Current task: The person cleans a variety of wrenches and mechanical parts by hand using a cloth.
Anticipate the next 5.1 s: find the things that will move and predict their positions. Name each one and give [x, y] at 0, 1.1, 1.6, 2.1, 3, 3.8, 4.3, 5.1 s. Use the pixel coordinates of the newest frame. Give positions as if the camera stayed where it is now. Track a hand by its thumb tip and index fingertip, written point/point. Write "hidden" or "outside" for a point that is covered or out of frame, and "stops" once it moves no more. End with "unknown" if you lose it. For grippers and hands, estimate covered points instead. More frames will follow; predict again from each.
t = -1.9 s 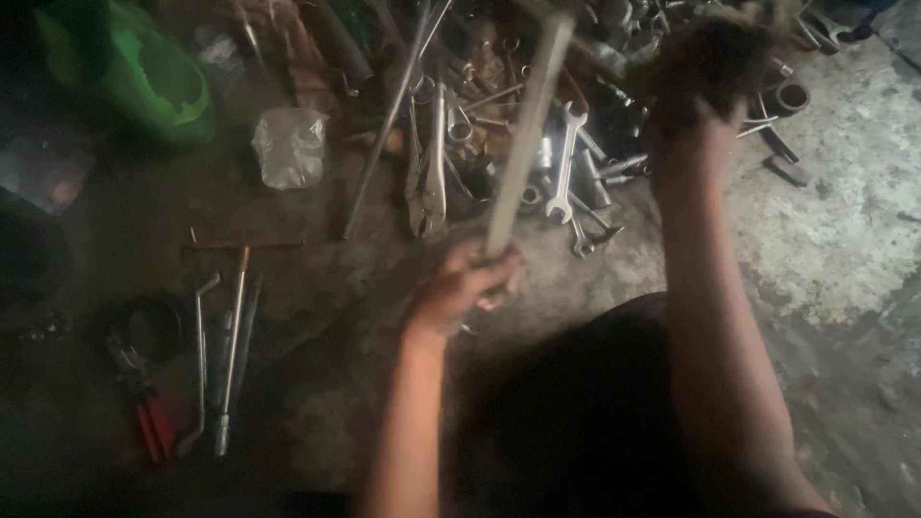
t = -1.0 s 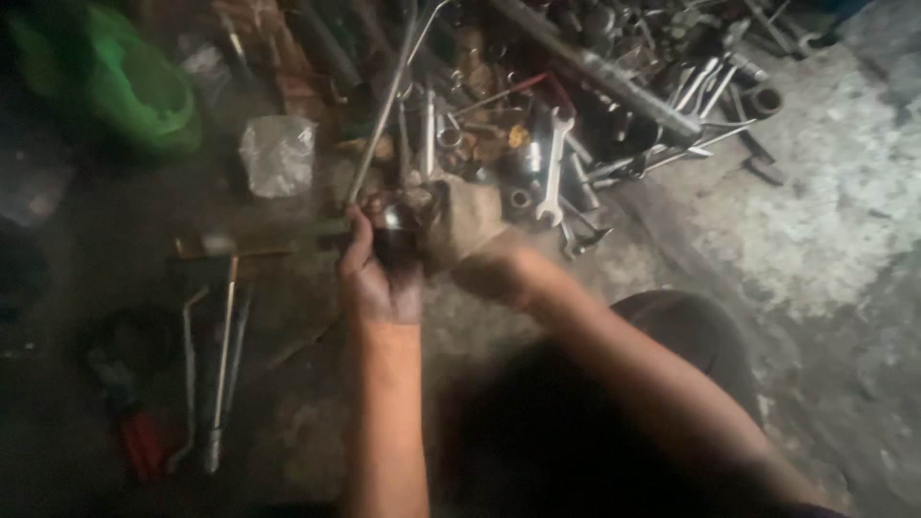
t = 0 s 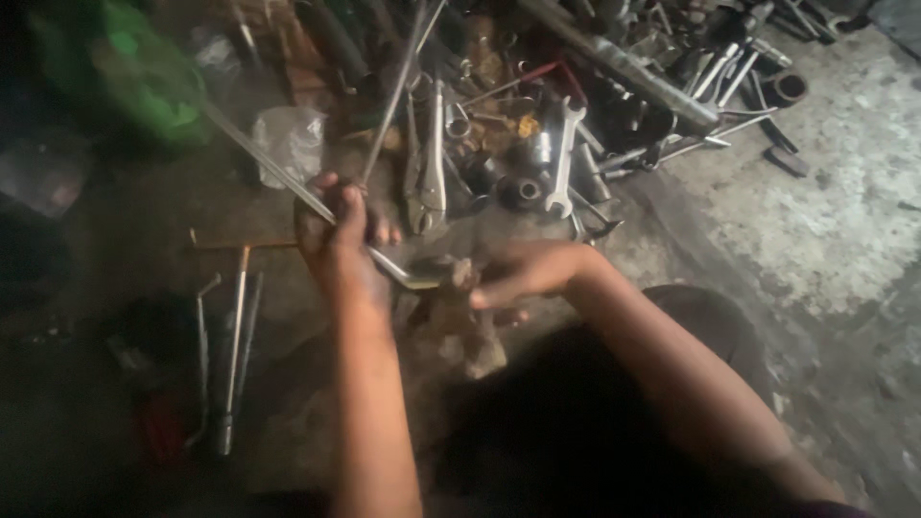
long silver ring wrench: [295, 184] [264, 308] [308, 306] stops
dirty beige cloth: [463, 309] [661, 65] [652, 93] [545, 250] [478, 258] [462, 202] [450, 206] [584, 153]
left hand: [355, 193]/[338, 180] [271, 314]/[253, 313] [247, 294]/[238, 274] [472, 249]/[482, 202] [325, 191]/[359, 192] [447, 198]/[448, 187] [437, 195]/[429, 185] [608, 263]/[620, 239]
right hand: [473, 300]/[473, 309] [646, 85]/[626, 54] [620, 118]/[631, 114] [502, 246]/[494, 248] [536, 167]/[532, 171] [468, 210]/[470, 153] [459, 232]/[444, 154] [607, 116]/[595, 101]

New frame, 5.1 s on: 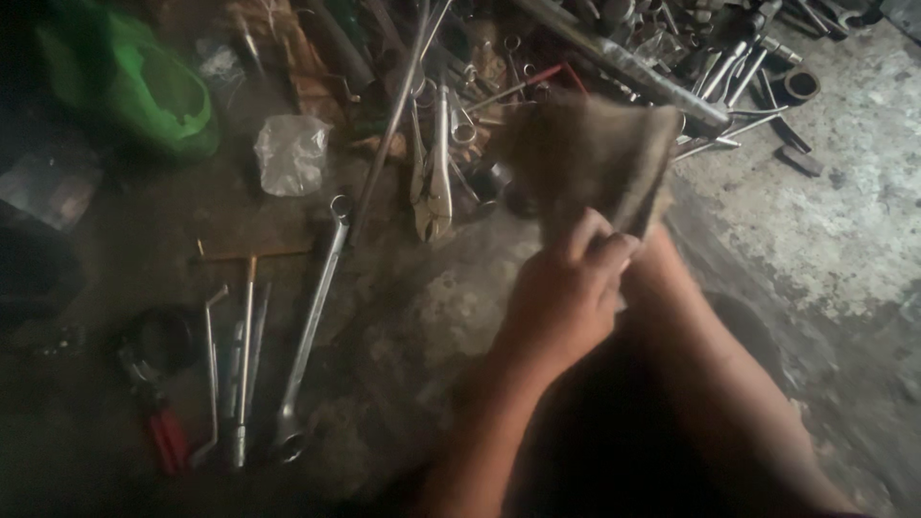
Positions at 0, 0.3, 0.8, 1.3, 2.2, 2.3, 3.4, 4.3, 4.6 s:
dirty beige cloth: [593, 161] [686, 133] [734, 142] [695, 142] [506, 226] [506, 231] [542, 217] [552, 187] [542, 193]
dark round metal socket: [538, 191] [538, 191] [538, 191] [520, 186] hidden hidden [484, 188] [479, 182] [481, 181]
left hand: [620, 275]/[632, 251] [638, 261]/[642, 248] [551, 208]/[549, 171] [527, 207]/[506, 200] [440, 200]/[458, 205] [441, 193]/[460, 196] [456, 179]/[466, 185] [498, 204]/[481, 158] [489, 212]/[467, 145]
right hand: [615, 122]/[603, 106] [721, 74]/[693, 71] [713, 98]/[733, 117] [653, 108]/[669, 121] [486, 251]/[463, 209] [488, 252]/[461, 201] [494, 212]/[478, 163] [506, 213]/[484, 154] [502, 221]/[489, 134]

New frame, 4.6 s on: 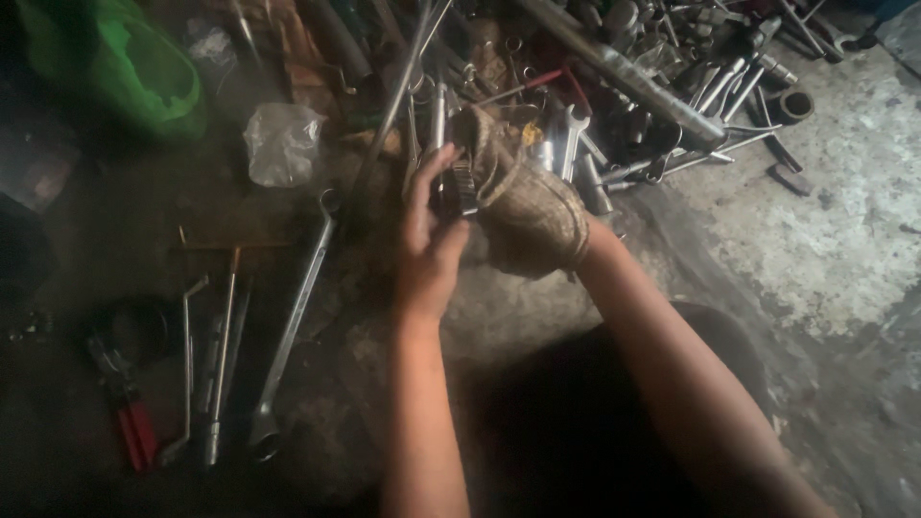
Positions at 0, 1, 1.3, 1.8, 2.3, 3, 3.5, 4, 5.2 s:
dirty beige cloth: [525, 201] [530, 194] [508, 208] [521, 209] [519, 215] [574, 159] [515, 165] [459, 222] [716, 163]
dark round metal socket: [460, 187] [475, 208] [461, 207] [478, 209] hidden hidden [264, 295] stops
left hand: [469, 219]/[449, 149] [481, 228]/[462, 163] [485, 221]/[445, 158] [494, 227]/[464, 152] [482, 243]/[493, 171] [260, 311]/[215, 308] [560, 217]/[523, 186] [431, 215]/[431, 202] [463, 202]/[416, 168]
right hand: [483, 228]/[474, 139] [494, 199]/[481, 189] [485, 225]/[467, 209] [494, 222]/[482, 206] [482, 227]/[480, 215] [501, 155]/[500, 141] [465, 191]/[468, 177] [465, 219]/[453, 210] [689, 99]/[721, 101]

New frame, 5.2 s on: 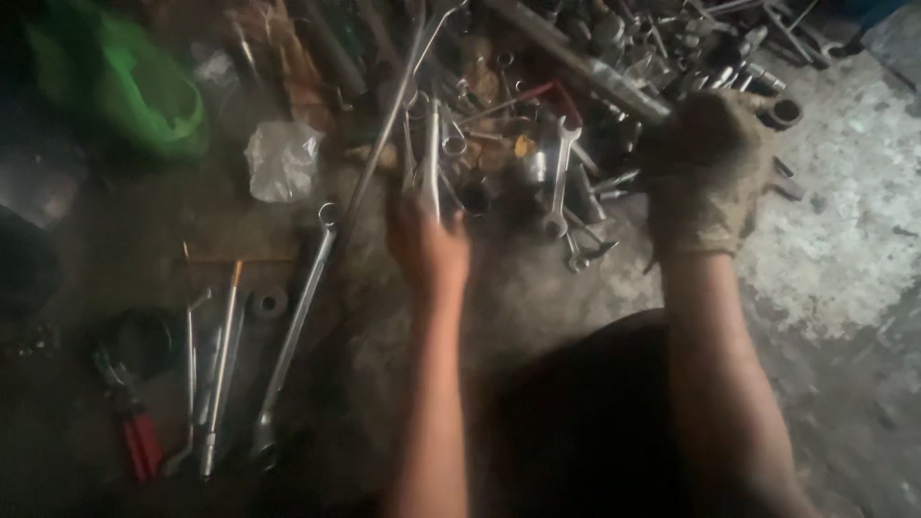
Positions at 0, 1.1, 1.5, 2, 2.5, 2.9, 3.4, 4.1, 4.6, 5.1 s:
dirty beige cloth: [708, 173] [659, 181] [653, 183] [553, 256] [522, 247] [540, 232] [539, 246] [529, 258] [550, 227] [536, 274]
silver locking pliers: [424, 184] [424, 184] [431, 180] [470, 280] [450, 266] [454, 260] [456, 266] [461, 240] [455, 257] [439, 259]
left hand: [466, 211]/[421, 179] [452, 156]/[422, 130] [441, 207]/[422, 197] [489, 277]/[486, 269] [462, 258]/[460, 256] [460, 248]/[460, 243] [461, 253]/[460, 252] [473, 261]/[455, 251] [465, 242]/[463, 232] [426, 237]/[428, 233]
right hand: [680, 112]/[712, 113] [615, 136]/[611, 111] [607, 121]/[596, 128] [507, 228]/[500, 222] [482, 264]/[469, 211] [485, 235]/[476, 182] [478, 231]/[468, 210] [468, 267]/[459, 241] [494, 224]/[498, 200] [493, 279]/[479, 275]

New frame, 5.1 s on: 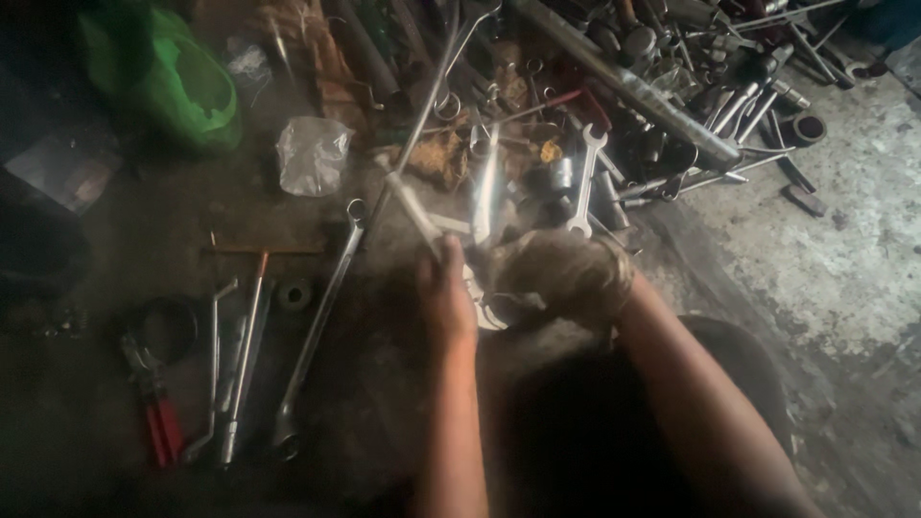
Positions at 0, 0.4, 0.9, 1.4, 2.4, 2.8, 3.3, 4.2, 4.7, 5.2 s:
dirty beige cloth: [561, 276] [527, 287] [532, 272] [538, 277] [537, 248] [585, 220] [537, 260] [542, 260] [544, 274] [531, 255]
silver locking pliers: [468, 259] [422, 258] [404, 259] [402, 236] [514, 227] [533, 243] [491, 221] [464, 234] [469, 242] [471, 237]
left hand: [452, 237]/[451, 234] [409, 241]/[398, 237] [395, 248]/[402, 231] [401, 242]/[409, 204] [500, 268]/[479, 214] [532, 279]/[512, 224] [508, 262]/[436, 211] [464, 243]/[410, 214] [461, 243]/[435, 212] [480, 247]/[452, 223]
right hand: [518, 281]/[503, 276] [478, 289]/[471, 268] [485, 270]/[468, 259] [490, 274]/[480, 266] [500, 228]/[487, 199] [536, 196]/[526, 169] [488, 250]/[466, 220] [502, 269]/[492, 222] [497, 279]/[482, 239] [496, 261]/[499, 212]

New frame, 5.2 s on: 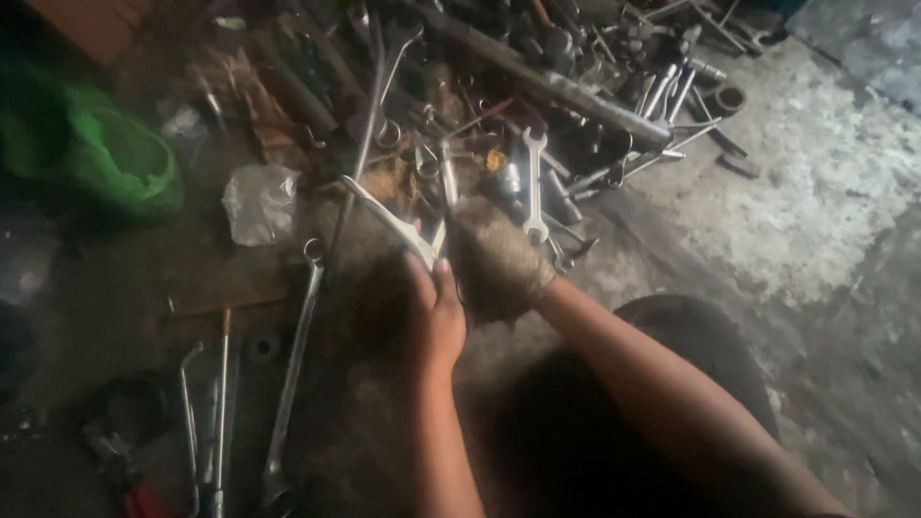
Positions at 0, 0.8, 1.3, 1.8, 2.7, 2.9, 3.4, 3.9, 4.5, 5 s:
dirty beige cloth: [498, 259] [503, 248] [482, 247] [565, 186] [524, 188] [530, 200] [590, 161] [542, 189] [567, 178] [611, 170]
silver locking pliers: [433, 252] [440, 255] [353, 283] [266, 416] stops
long metal rod: [363, 155] [363, 155] [363, 155] [363, 155] [444, 93] [452, 112] [557, 162] [519, 178] [521, 198] [543, 236]
left hand: [444, 260]/[415, 241] [433, 256]/[402, 234] [359, 300]/[321, 259] [303, 318]/[283, 295] [463, 184]/[459, 197] [460, 216]/[476, 248] [515, 309]/[509, 316] [494, 297]/[463, 279] [445, 291]/[424, 299] [391, 304]/[385, 336]
right hand: [465, 271]/[460, 222] [462, 275]/[447, 226] [457, 264]/[440, 204] [572, 113]/[548, 124] [485, 187]/[480, 167] [500, 199]/[495, 180] [559, 124]/[555, 113] [489, 185]/[491, 168] [529, 140]/[539, 141] [640, 114]/[591, 134]

